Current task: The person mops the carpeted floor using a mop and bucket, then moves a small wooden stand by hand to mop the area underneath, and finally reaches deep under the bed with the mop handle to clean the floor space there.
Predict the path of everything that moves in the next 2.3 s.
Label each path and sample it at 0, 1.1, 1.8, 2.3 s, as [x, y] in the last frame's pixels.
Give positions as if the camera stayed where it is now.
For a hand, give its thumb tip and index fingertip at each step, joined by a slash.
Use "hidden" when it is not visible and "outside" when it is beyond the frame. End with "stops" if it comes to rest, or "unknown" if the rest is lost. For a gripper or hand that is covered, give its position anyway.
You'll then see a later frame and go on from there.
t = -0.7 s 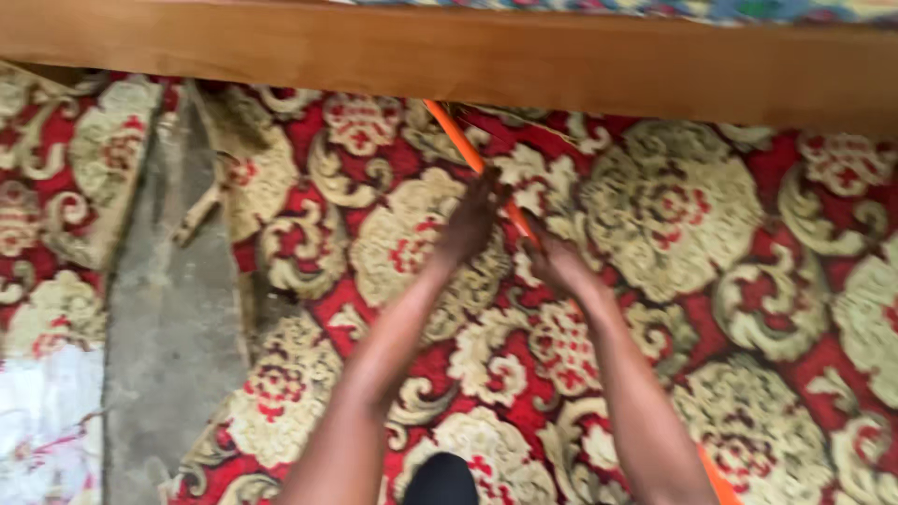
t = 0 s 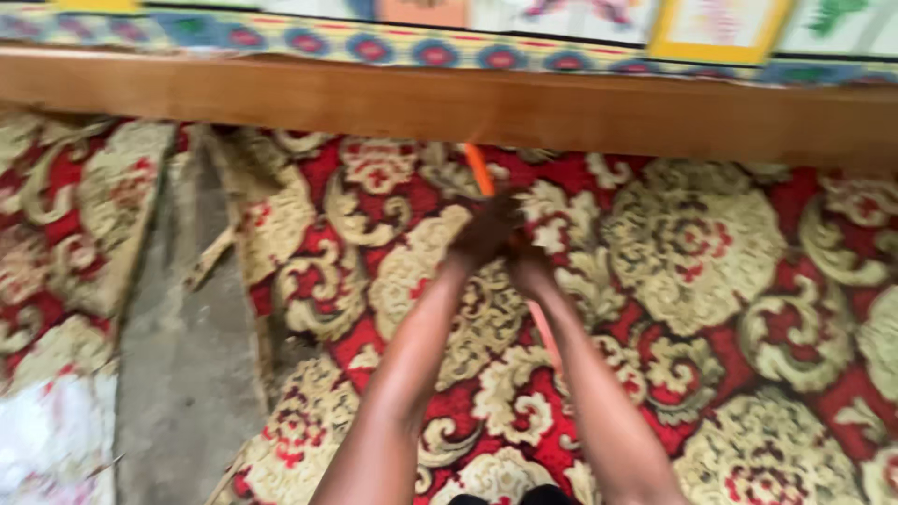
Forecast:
mop with orange handle: [516, 255] [513, 296] [472, 305] [444, 318]
left hand: [524, 238]/[525, 215] [510, 282]/[520, 295] [470, 263]/[475, 274] [440, 378]/[449, 374]
right hand: [508, 249]/[514, 244] [487, 244]/[499, 245] [462, 203]/[466, 231] [442, 268]/[436, 294]

